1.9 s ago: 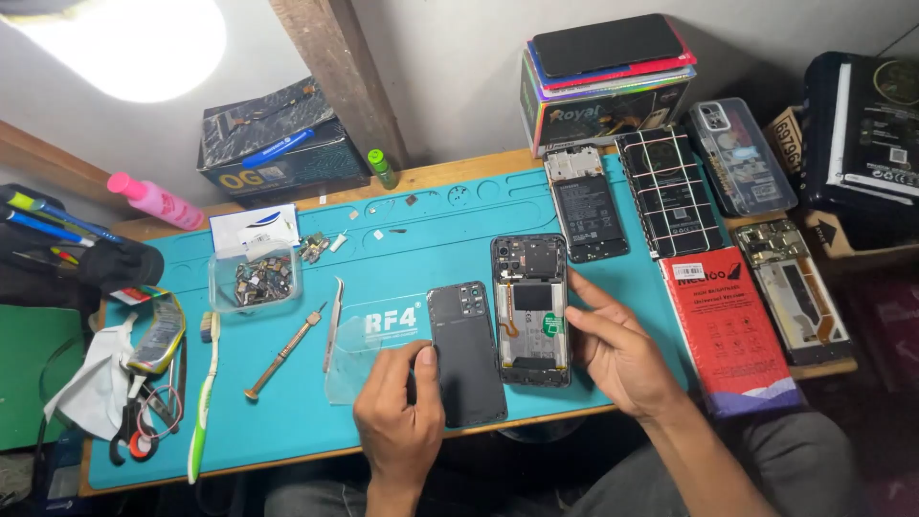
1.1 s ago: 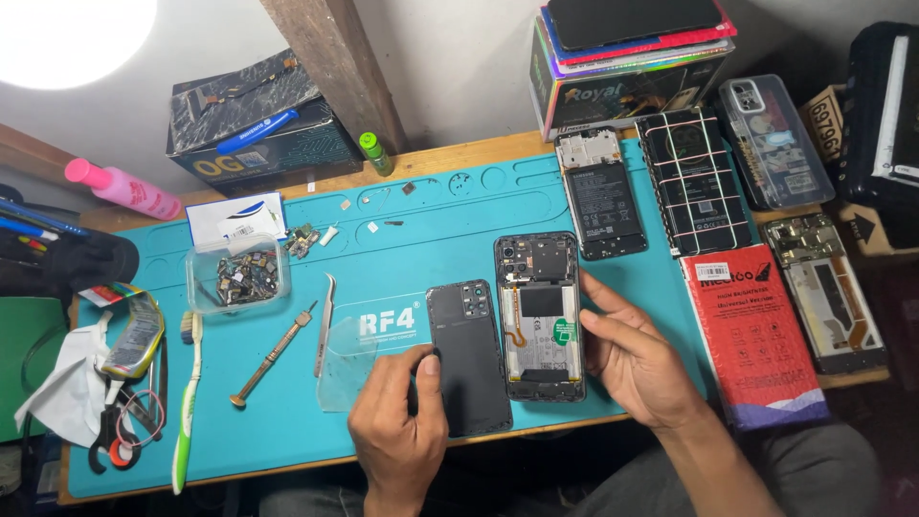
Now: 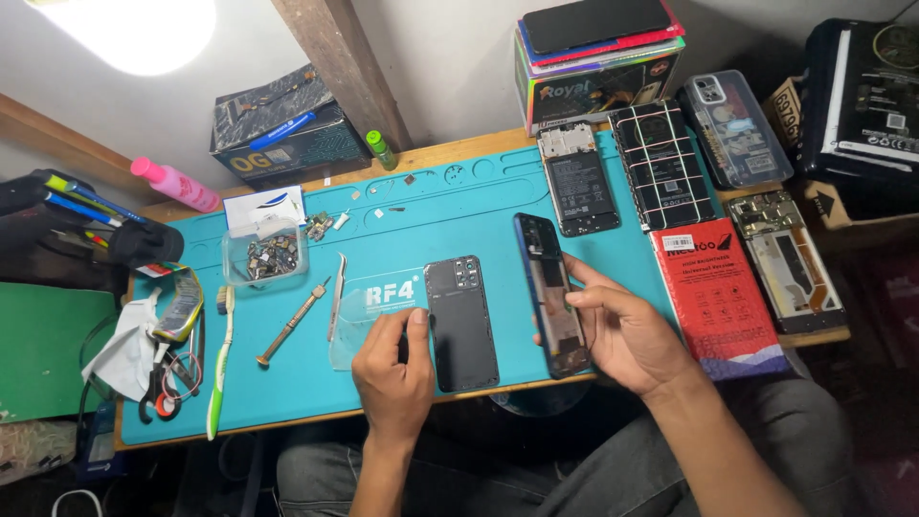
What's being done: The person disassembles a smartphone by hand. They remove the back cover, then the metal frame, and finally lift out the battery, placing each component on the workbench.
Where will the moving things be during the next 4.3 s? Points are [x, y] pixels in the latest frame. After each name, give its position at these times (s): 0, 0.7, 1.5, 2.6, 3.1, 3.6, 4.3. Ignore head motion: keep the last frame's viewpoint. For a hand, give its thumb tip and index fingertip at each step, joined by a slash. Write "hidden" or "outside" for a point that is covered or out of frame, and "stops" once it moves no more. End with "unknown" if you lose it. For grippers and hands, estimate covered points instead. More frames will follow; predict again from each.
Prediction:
opened smartphone without back cover: [551, 296] [562, 270] [564, 224] [549, 262] [557, 447] outside [359, 484]
left hand: [417, 315]/[425, 320] [512, 310]/[510, 283] [617, 442]/[620, 367] [523, 273]/[507, 232] outside/[476, 514] outside outside/[260, 512]
right hand: [572, 296]/[542, 254] [555, 320]/[581, 228] [550, 251]/[552, 171] [543, 306]/[529, 208] [557, 469]/[537, 303] outside/[430, 413] [390, 501]/[364, 345]

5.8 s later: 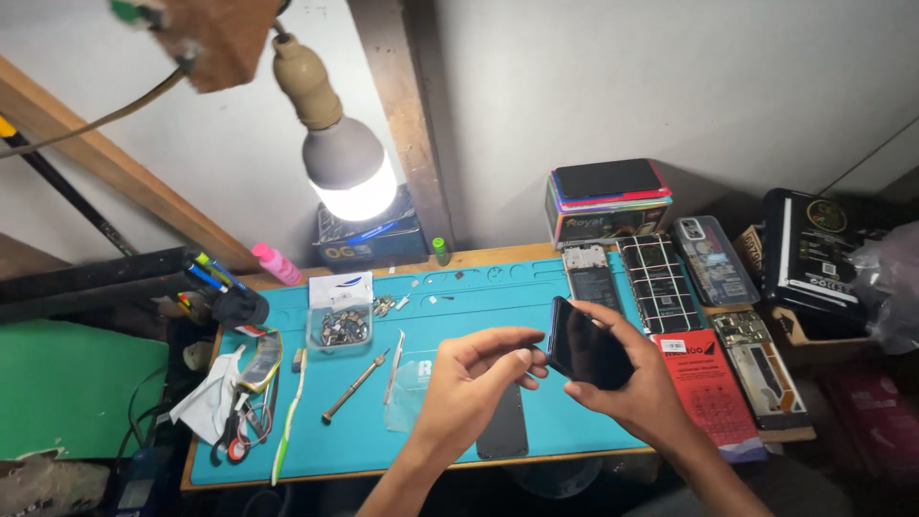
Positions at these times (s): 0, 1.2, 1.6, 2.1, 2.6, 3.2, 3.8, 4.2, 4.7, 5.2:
opened smartphone without back cover: [586, 349] [564, 345] [566, 363] [563, 379] [554, 368] [563, 338] [575, 333] [579, 334] [562, 348] [565, 351]
left hand: [528, 353]/[545, 338] [517, 360]/[527, 342] [520, 377]/[532, 360] [511, 381]/[523, 336] [492, 362]/[501, 355] [536, 379]/[536, 394] [546, 395]/[544, 405] [552, 397]/[568, 376] [545, 379]/[544, 341] [547, 364]/[548, 340]
right hand: [563, 383]/[574, 305] [546, 388]/[549, 310] [541, 403]/[545, 324] [543, 420]/[541, 338] [544, 421]/[553, 314] [566, 303]/[572, 307] [562, 304]/[592, 282] [562, 305]/[589, 281] [554, 310]/[578, 283] [555, 313]/[574, 287]

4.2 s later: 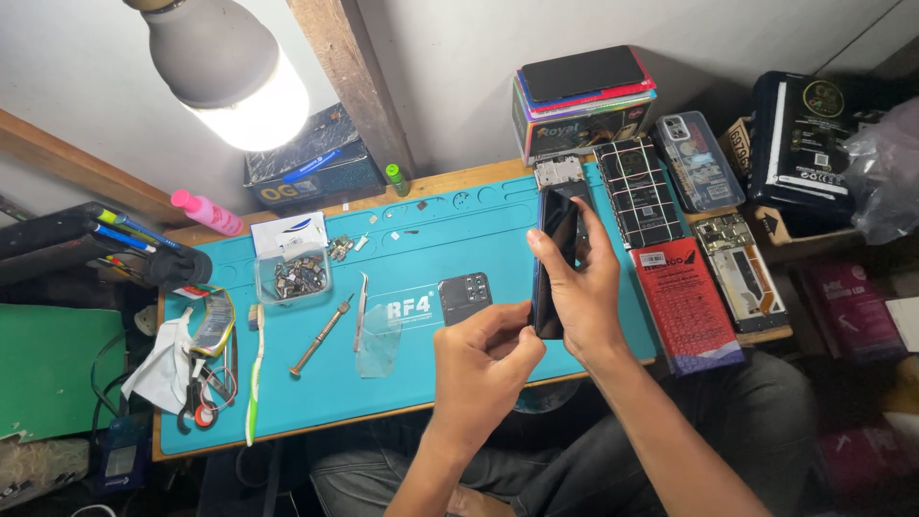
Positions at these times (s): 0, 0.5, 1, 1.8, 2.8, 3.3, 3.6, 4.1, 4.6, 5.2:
opened smartphone without back cover: [554, 263] [536, 280] [540, 282] [530, 295] [530, 307] [531, 309] [528, 311] [530, 311] [534, 311] [533, 326]
left hand: [528, 335]/[544, 310] [518, 316]/[516, 275] [521, 299]/[520, 273] [501, 280]/[492, 228] [486, 287]/[495, 275] [483, 295]/[491, 282] [488, 291]/[489, 256] [488, 291]/[495, 271] [482, 307]/[489, 295] [480, 322]/[493, 286]
right hand: [533, 232]/[563, 201] [525, 239]/[551, 204] [526, 241]/[546, 209] [513, 262]/[529, 219] [492, 312]/[522, 238] [493, 321]/[516, 237] [495, 303]/[522, 237] [493, 305]/[522, 242] [500, 334]/[507, 247] [515, 369]/[489, 258]

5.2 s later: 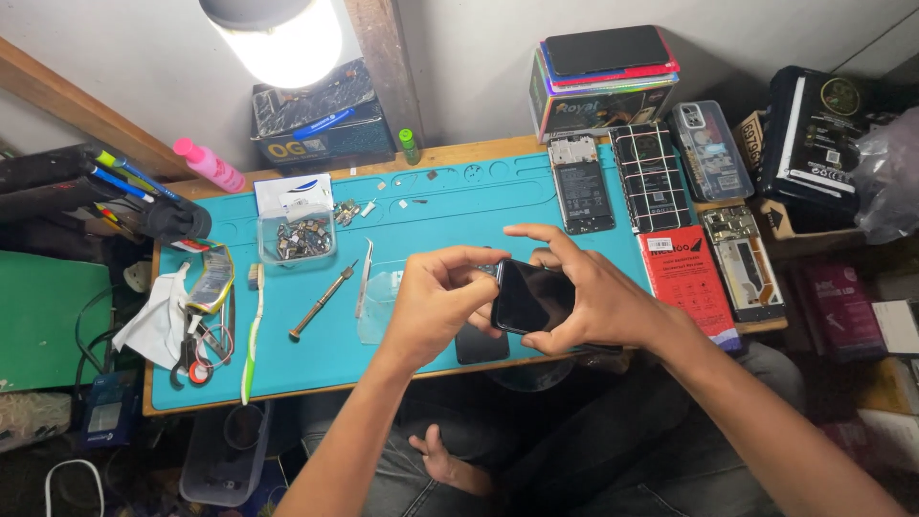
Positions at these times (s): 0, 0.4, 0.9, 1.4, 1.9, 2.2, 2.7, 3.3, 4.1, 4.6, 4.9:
opened smartphone without back cover: [546, 300] [519, 230] [534, 231] [551, 217] [560, 208] [555, 214] [538, 236] [528, 256] [518, 271] [583, 240] [585, 232]
left hand: [492, 293]/[507, 259] [496, 262]/[507, 224] [513, 262]/[526, 246] [510, 271]/[515, 263] [523, 275]/[524, 262] [526, 282]/[530, 264] [520, 262]/[525, 239] [506, 252]/[503, 197] [476, 228]/[484, 203] [445, 230]/[460, 225] [431, 229]/[446, 226]
right hand: [525, 341]/[506, 230] [537, 181]/[526, 228] [521, 208]/[521, 244] [513, 195]/[565, 193] [524, 185]/[577, 163] [523, 189]/[568, 165] [533, 204]/[557, 178] [520, 223]/[540, 185] [501, 249]/[525, 200] [625, 195]/[520, 188] [633, 187]/[525, 179]

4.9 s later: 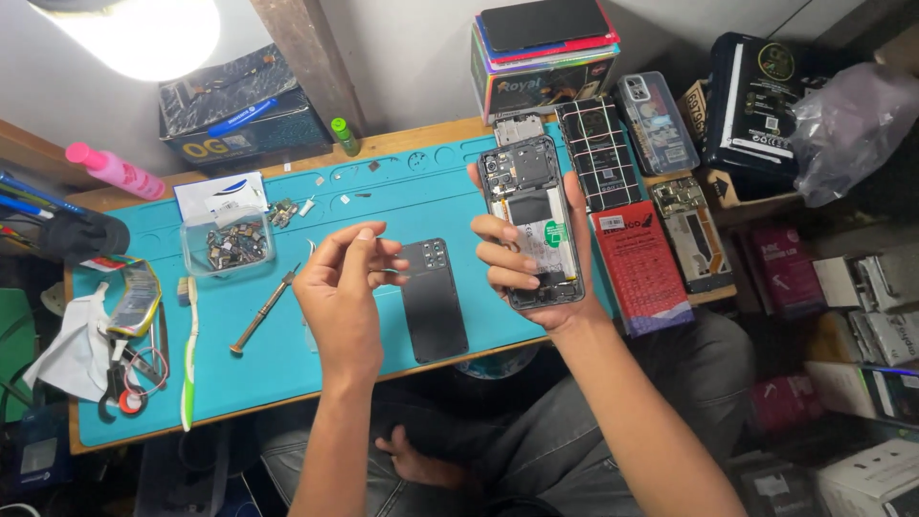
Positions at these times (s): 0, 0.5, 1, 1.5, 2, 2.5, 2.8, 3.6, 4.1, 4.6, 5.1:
opened smartphone without back cover: [533, 224] [532, 221] [529, 225] [519, 237] [502, 230] [494, 237] [505, 242] [488, 250] [482, 260] [488, 256] [484, 263]
left hand: [368, 233]/[384, 228] [362, 230]/[381, 226] [515, 311]/[518, 281] [505, 310]/[506, 288] [489, 299]/[492, 278] [484, 294]/[494, 272] [485, 296]/[487, 283] [445, 228]/[453, 208] [446, 239]/[442, 204] [443, 239]/[452, 201] [437, 257]/[449, 216]
right hand: [577, 174]/[466, 171] [574, 171]/[471, 162] [536, 180]/[520, 181] [516, 183]/[505, 201] [510, 202]/[492, 215] [504, 251]/[504, 198] [497, 295]/[504, 210] [476, 326]/[492, 195] [479, 339]/[489, 208] [500, 324]/[488, 215] [516, 298]/[480, 219]

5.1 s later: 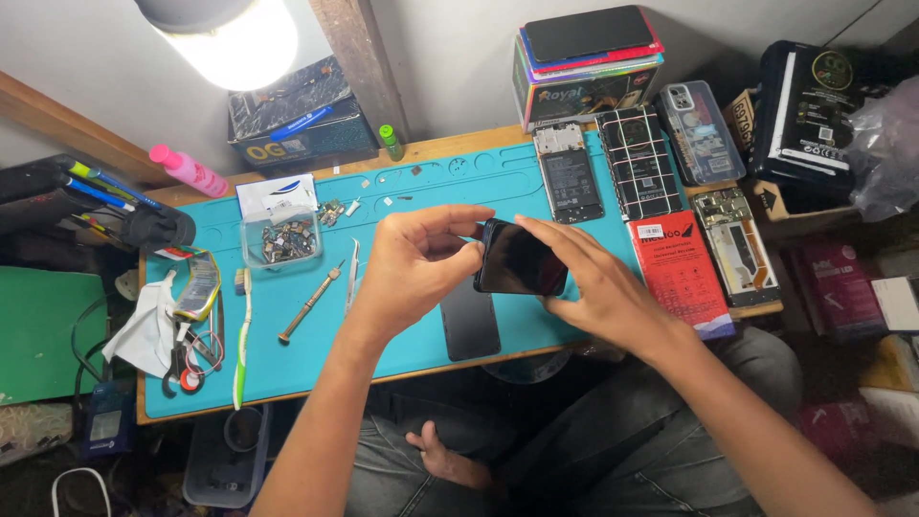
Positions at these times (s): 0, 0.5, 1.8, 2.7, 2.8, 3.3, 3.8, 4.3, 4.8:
opened smartphone without back cover: [521, 260] [517, 272] [540, 272] [527, 267] [528, 268] [536, 275] [538, 273] [541, 273] [542, 284]
left hand: [478, 252]/[490, 214] [476, 256]/[483, 246] [557, 293]/[500, 191] [555, 343]/[496, 211] [555, 344]/[498, 214] [488, 236]/[501, 215] [488, 229]/[493, 220] [493, 228]/[496, 219] [510, 235]/[515, 208]
right hand: [551, 297]/[518, 218] [557, 285]/[515, 231] [560, 333]/[515, 263] [547, 243]/[502, 252] [548, 243]/[501, 255] [547, 242]/[508, 276] [545, 241]/[507, 273] [548, 247]/[510, 273] [549, 244]/[511, 267]

